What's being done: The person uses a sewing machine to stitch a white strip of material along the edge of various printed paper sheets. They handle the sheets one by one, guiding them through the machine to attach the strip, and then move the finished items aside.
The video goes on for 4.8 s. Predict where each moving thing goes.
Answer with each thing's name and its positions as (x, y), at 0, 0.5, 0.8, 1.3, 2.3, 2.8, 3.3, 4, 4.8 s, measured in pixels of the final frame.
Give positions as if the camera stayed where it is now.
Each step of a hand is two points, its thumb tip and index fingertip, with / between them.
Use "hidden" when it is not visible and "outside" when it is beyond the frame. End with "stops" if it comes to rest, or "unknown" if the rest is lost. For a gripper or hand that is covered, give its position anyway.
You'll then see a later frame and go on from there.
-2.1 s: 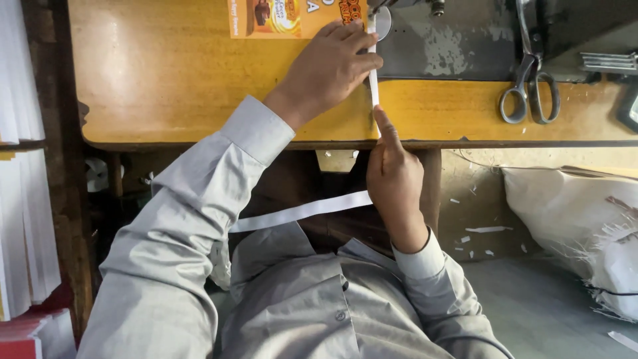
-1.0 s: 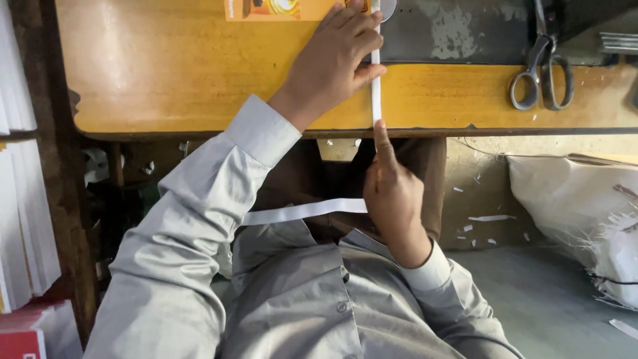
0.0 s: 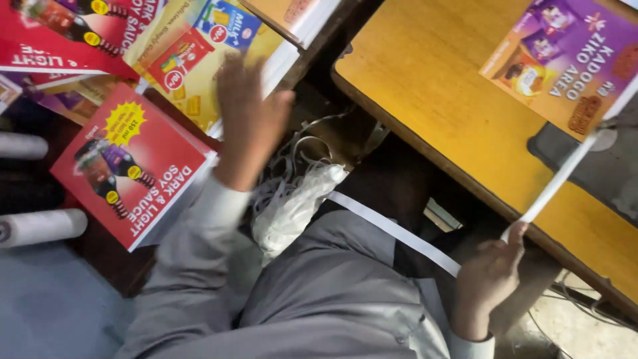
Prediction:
white binding strip: (540, 202) (536, 202) (537, 209) (566, 178) (532, 225) (534, 219) (529, 220) (548, 197) (535, 210)
yellow biscuit advert sheet: (199, 55) (196, 42) (351, 27) (470, 153) (478, 161) (478, 163) (477, 163) (499, 138) (511, 131)
left hand: (296, 95)/(275, 64) (224, 81)/(228, 71) (375, 74)/(374, 81) (533, 201)/(528, 199) (539, 188)/(541, 185) (549, 185)/(583, 175) (541, 209)/(556, 183) (556, 184)/(571, 161) (539, 210)/(553, 185)
right hand: (504, 245)/(519, 223) (500, 247)/(516, 226) (495, 249)/(518, 232) (511, 255)/(515, 235) (511, 252)/(531, 232) (506, 252)/(527, 233) (501, 250)/(520, 232) (524, 231)/(541, 211) (501, 249)/(527, 225)

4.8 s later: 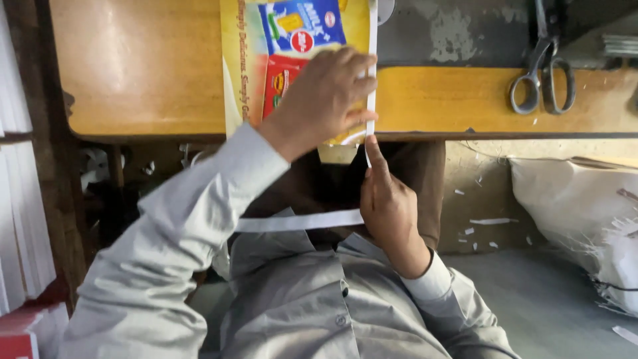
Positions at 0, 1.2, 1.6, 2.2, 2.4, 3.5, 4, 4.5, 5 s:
white binding strip: (371, 122) (373, 87) (372, 68) (371, 116) (371, 118) (369, 114) (369, 93) (371, 106) (371, 114)
yellow biscuit advert sheet: (297, 62) outside outside (287, 13) (289, 20) outside stops
red soy sauce advert sheet: (15, 347) (15, 347) (15, 347) (15, 347) (15, 347) (15, 347) (15, 347) (15, 347) outside
left hand: (374, 118)/(367, 87) (357, 66)/(369, 67) (356, 45)/(359, 47) (371, 66)/(366, 64) (380, 69)/(362, 70) (380, 125)/(371, 90) (377, 101)/(370, 67) (376, 91)/(373, 64) (345, 141)/(344, 113)
right hand: (372, 175)/(374, 142) (379, 102)/(373, 73) (378, 83)/(368, 55) (376, 141)/(374, 116) (376, 150)/(380, 117) (376, 175)/(373, 140) (374, 156)/(375, 124) (376, 152)/(377, 124) (372, 167)/(375, 131)

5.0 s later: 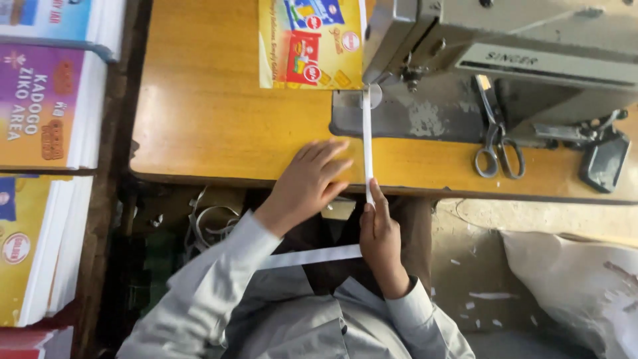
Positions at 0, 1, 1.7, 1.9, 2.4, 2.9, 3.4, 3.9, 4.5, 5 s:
white binding strip: (369, 165) (366, 179) (367, 171) (370, 169) (374, 169) (371, 174) (373, 179) (376, 173) stops
red soy sauce advert sheet: outside outside outside (60, 191) (298, 148) (307, 149) (314, 147) (326, 145) (337, 146) (331, 141)
left hand: (348, 184)/(348, 162) outside outside (155, 147)/(159, 111) (360, 124)/(355, 103) (341, 219)/(353, 176) (361, 187)/(358, 168) (370, 152)/(373, 136) (380, 148)/(383, 133) (376, 165)/(381, 138)
right hand: (369, 207)/(371, 177) (367, 217)/(372, 188) (367, 211)/(374, 185) (365, 212)/(368, 202) (371, 206)/(377, 176) (372, 208)/(379, 179) (371, 207)/(376, 178) (375, 211)/(383, 179) (375, 218)/(385, 182) (376, 217)/(379, 183)

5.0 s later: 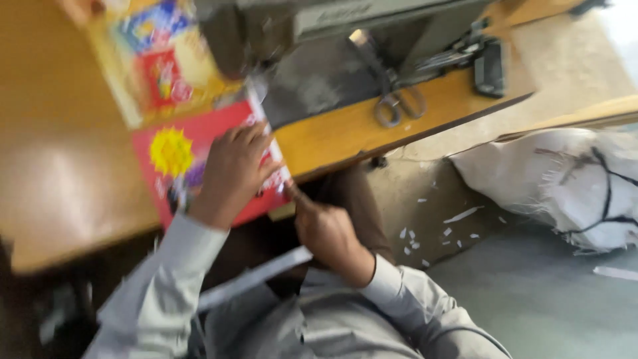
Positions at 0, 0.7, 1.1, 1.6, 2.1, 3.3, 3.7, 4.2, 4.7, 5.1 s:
white binding strip: (282, 172) (272, 166) (262, 147) (264, 146) (256, 131) (266, 155) (268, 158) (275, 177) (271, 171) (271, 169)
red soy sauce advert sheet: (209, 168) (183, 161) (171, 142) (163, 119) (158, 109) (159, 131) (163, 130) (156, 132) (158, 126) (158, 126)
left hand: (279, 166)/(270, 138) (272, 158)/(257, 136) (261, 159)/(261, 155) (248, 133)/(257, 131) (239, 117)/(243, 116) (267, 138)/(253, 131) (262, 140)/(262, 132) (276, 166)/(257, 143) (280, 177)/(265, 159) (275, 160)/(260, 140)
right hand: (301, 216)/(289, 183) (293, 204)/(277, 177) (281, 180)/(267, 157) (270, 153)/(256, 134) (263, 138)/(252, 119) (288, 195)/(273, 167) (288, 195)/(272, 170) (296, 217)/(285, 190) (297, 217)/(283, 191) (292, 206)/(277, 177)

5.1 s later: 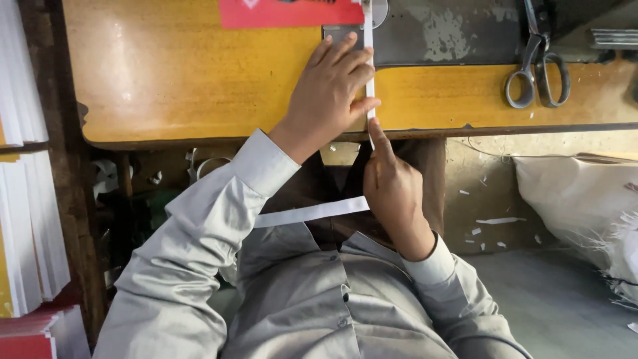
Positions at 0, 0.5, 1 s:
white binding strip: (371, 112) (371, 115) (372, 127)
left hand: (378, 102)/(371, 73) (377, 94)/(369, 72) (378, 111)/(370, 88)
right hand: (378, 160)/(375, 123) (375, 163)/(377, 133) (378, 174)/(378, 140)

